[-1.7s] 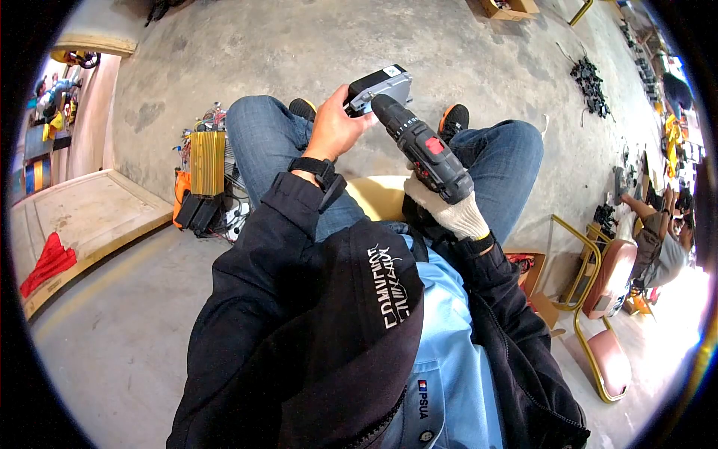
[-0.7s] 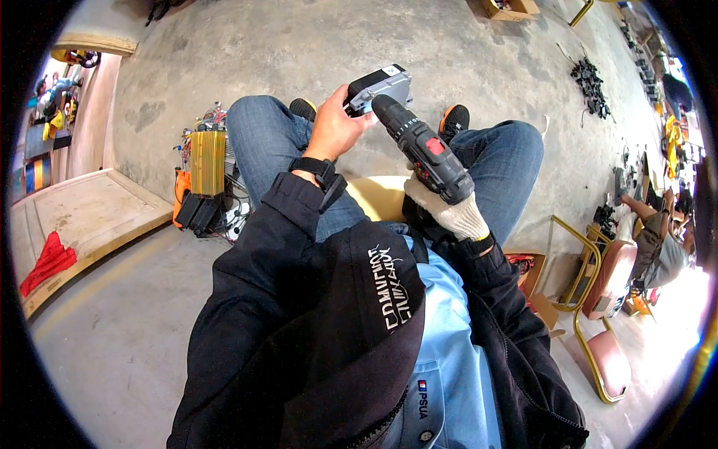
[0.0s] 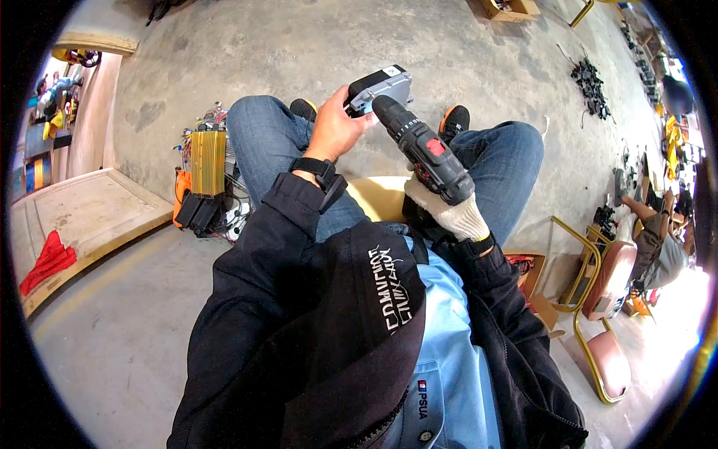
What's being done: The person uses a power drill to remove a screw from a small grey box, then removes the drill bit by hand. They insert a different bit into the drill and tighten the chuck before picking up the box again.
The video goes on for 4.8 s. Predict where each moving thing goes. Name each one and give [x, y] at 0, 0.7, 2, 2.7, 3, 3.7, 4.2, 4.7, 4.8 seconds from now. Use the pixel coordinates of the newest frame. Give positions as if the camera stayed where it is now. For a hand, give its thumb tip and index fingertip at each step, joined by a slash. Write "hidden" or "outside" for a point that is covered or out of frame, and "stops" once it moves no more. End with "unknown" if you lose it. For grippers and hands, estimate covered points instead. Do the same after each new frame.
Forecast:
black cordless power drill: [426, 154] [427, 153] [468, 141] [480, 138] [470, 140] [457, 141] [469, 139] stops
small grey and black box with cable: [377, 89] [377, 89] [392, 80] [401, 128] [399, 161] [399, 159] [410, 144] stops
left hand: [376, 113]/[364, 91] [377, 114]/[363, 91] [363, 100]/[372, 64] [390, 134]/[378, 102] [389, 166]/[388, 135] [391, 150]/[388, 120] [354, 71]/[339, 63] [418, 131]/[422, 118] [418, 131]/[422, 118]
right hand: [409, 187]/[414, 165] [409, 188]/[414, 163] [436, 167]/[442, 149] [449, 159]/[452, 143] [443, 166]/[445, 146] [435, 167]/[434, 151] stops

